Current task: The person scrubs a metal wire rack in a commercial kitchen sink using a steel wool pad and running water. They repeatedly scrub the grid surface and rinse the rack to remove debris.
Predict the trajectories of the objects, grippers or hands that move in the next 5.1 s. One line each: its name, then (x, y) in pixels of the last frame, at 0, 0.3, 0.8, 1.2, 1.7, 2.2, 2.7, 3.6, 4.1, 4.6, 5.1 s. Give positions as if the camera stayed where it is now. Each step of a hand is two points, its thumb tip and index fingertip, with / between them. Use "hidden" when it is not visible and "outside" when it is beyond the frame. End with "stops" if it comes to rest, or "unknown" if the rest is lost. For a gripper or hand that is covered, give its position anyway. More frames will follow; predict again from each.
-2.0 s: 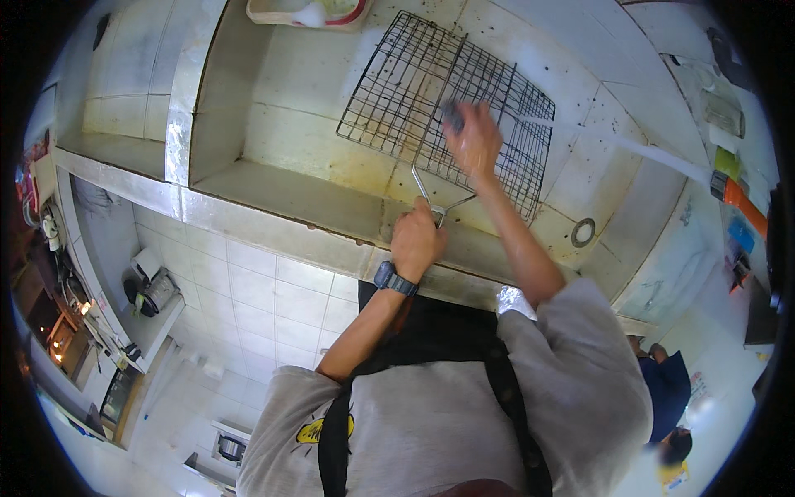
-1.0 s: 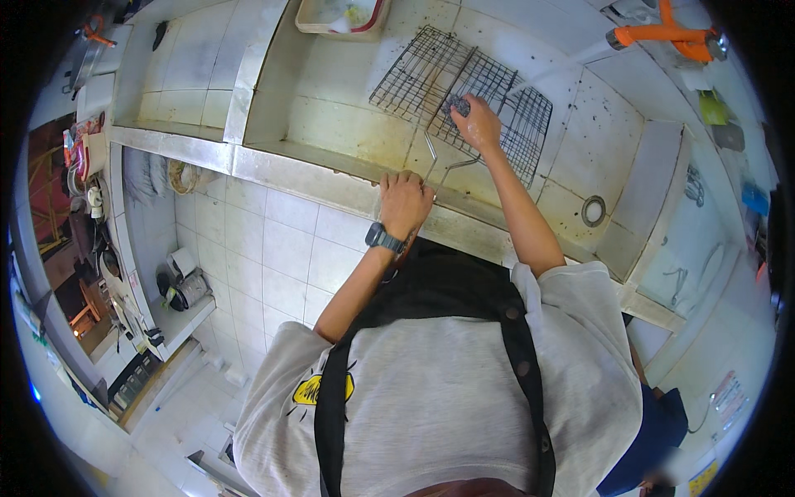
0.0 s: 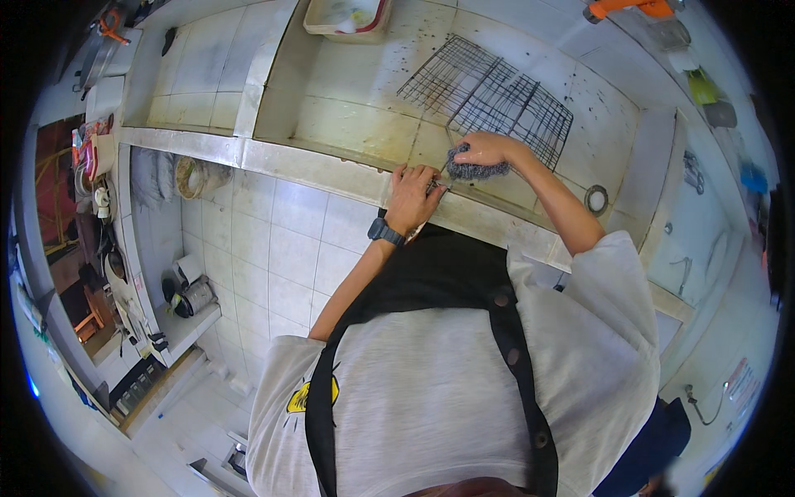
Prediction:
hinged metal wire grill rack: (489, 104) (503, 114) (504, 126) (507, 94) (503, 93) (500, 89) (502, 85) stops
steel wool pad: (475, 165) (489, 168) (541, 108) (594, 48) (489, 132) (477, 122) (508, 107) (457, 95) (440, 86) (479, 100) (496, 109)
left hand: (442, 186)/(437, 176) (451, 189)/(445, 177) (440, 205)/(440, 179) (429, 208)/(432, 175) (451, 183)/(438, 166) (447, 184)/(435, 177) (447, 182)/(437, 176) (454, 187)/(442, 177) (455, 182)/(448, 176) (458, 187)/(447, 178) (465, 188)/(455, 185)
right hand: (455, 161)/(461, 154) (469, 161)/(480, 157) (542, 86)/(531, 89) (600, 24)/(590, 25) (484, 135)/(495, 121) (476, 122)/(480, 110) (499, 109)/(505, 101) (455, 100)/(460, 87) (434, 91)/(438, 81) (472, 103)/(474, 92) (488, 111)/(489, 99)

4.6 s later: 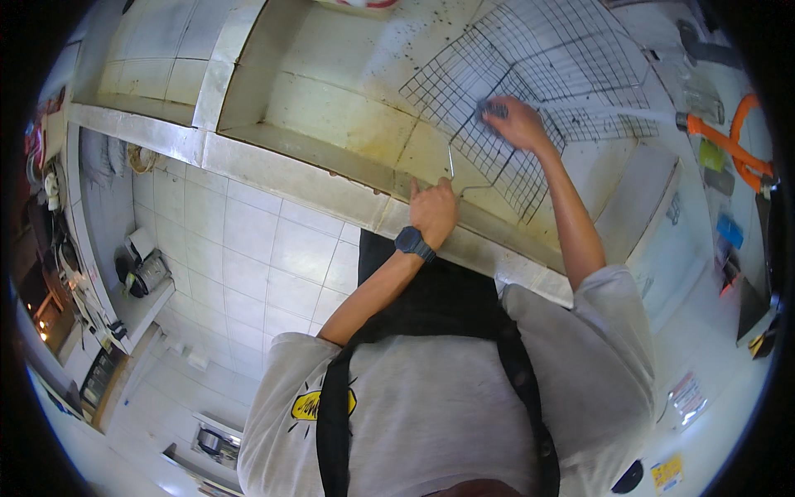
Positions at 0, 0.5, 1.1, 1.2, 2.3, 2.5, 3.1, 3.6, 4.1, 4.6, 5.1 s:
steel wool pad: (492, 112) (507, 124) (500, 112) (464, 69) (530, 99) (505, 77) (507, 72) (502, 71) (528, 98) (521, 107) (519, 92)
right hand: (484, 115)/(487, 100) (498, 124)/(500, 109) (494, 113)/(502, 102) (463, 78)/(471, 67) (524, 102)/(535, 92) (503, 86)/(513, 76) (507, 86)/(519, 78) (503, 80)/(518, 72) (527, 104)/(540, 95) (516, 109)/(528, 104) (508, 99)/(519, 95)

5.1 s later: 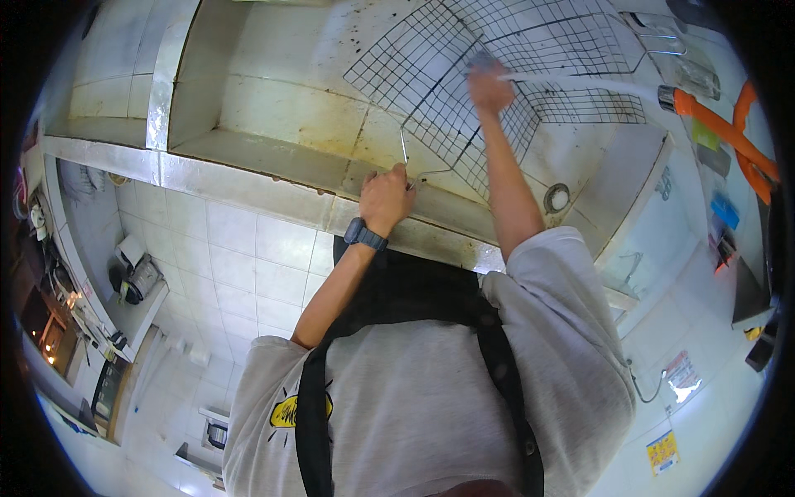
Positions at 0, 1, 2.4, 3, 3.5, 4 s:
steel wool pad: (481, 65) (473, 132) (423, 120) (420, 121) (419, 121) (426, 126)
left hand: (412, 189)/(399, 182) (417, 185)/(401, 178) (420, 143)/(405, 135) (418, 144)/(401, 132) (418, 145)/(400, 132) (423, 153)/(404, 136)
right hand: (468, 73)/(482, 67) (470, 135)/(481, 125) (457, 117)/(464, 121) (489, 121)/(491, 118) (473, 135)/(479, 138) (463, 131)/(473, 128)

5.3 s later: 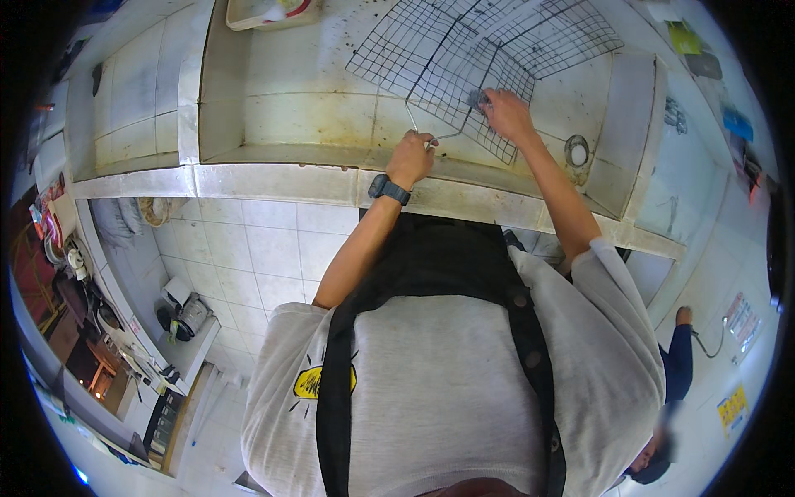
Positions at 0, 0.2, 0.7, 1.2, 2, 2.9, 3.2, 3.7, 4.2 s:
hinged metal wire grill rack: (470, 47) (467, 44) (469, 43) (466, 39) (459, 40) (449, 35) (447, 35) (447, 34) (452, 28)
steel wool pad: (477, 99) (465, 98) (469, 88) (477, 77) (452, 76) (416, 78) outside outside (442, 16)
right hand: (482, 106)/(483, 94) (474, 102)/(480, 93) (473, 93)/(481, 87) (482, 82)/(489, 74) (457, 79)/(464, 69) (419, 70)/(423, 59) outside outside (444, 20)/(449, 7)

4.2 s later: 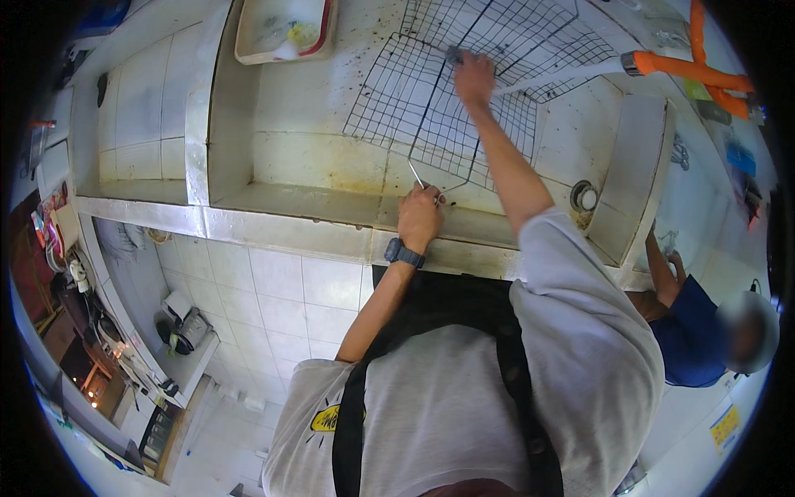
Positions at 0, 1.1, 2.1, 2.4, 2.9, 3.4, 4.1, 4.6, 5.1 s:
hinged metal wire grill rack: (467, 75) (475, 92) (465, 89) (466, 86) (466, 85) (468, 86) (468, 84) (471, 86) (475, 84)
steel wool pad: (456, 57) (474, 127) (475, 159) (477, 144) (472, 154) (479, 136) (472, 146) (487, 137) (489, 123)
left hand: (433, 206)/(438, 201) (436, 203)/(438, 193) (433, 198)/(442, 192) (432, 197)/(443, 191) (435, 194)/(443, 191) (439, 193)/(444, 192) (434, 194)/(444, 191) (438, 195)/(445, 193) (443, 191)/(446, 189)
right hand: (458, 62)/(463, 48) (477, 139)/(481, 118) (482, 159)/(479, 144) (483, 151)/(482, 138) (477, 158)/(475, 146) (484, 141)/(483, 129) (479, 149)/(477, 134) (488, 141)/(490, 127) (491, 127)/(493, 113)

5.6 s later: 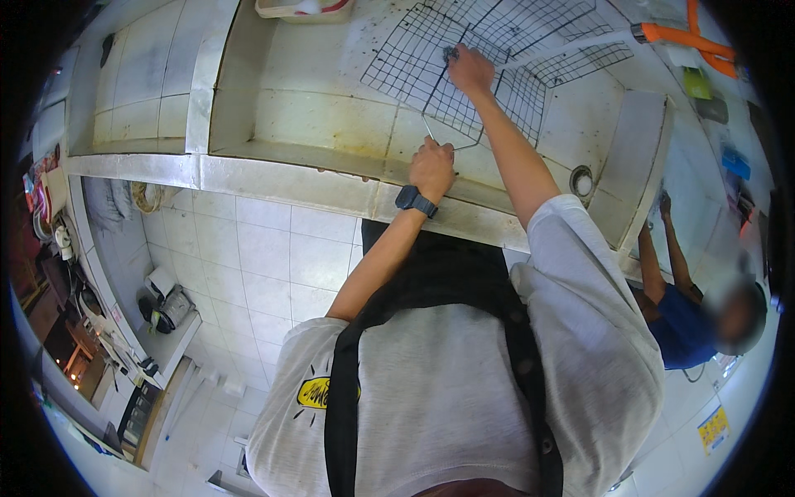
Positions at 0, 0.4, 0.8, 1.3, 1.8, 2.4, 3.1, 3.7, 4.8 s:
hinged metal wire grill rack: (482, 57) (475, 52) (474, 49) (463, 49) (460, 47) (461, 41) (452, 38) (447, 39) (470, 38)
steel wool pad: (451, 55) (439, 64) (439, 61) (427, 81) (439, 88) (451, 35) (403, 35) (439, 86) outside
left hand: (445, 160)/(448, 160) (446, 160)/(446, 158) (447, 156)/(446, 156) (443, 155)/(442, 153) (441, 157)/(440, 156) (439, 159)/(441, 159) (435, 161)/(436, 161) (429, 160)/(432, 153) (452, 160)/(452, 157)
right hand: (452, 59)/(457, 54) (443, 71)/(446, 61) (444, 68)/(443, 57) (431, 84)/(428, 72) (435, 84)/(438, 72) (444, 41)/(451, 32) (405, 43)/(411, 35) (442, 91)/(446, 78) outside

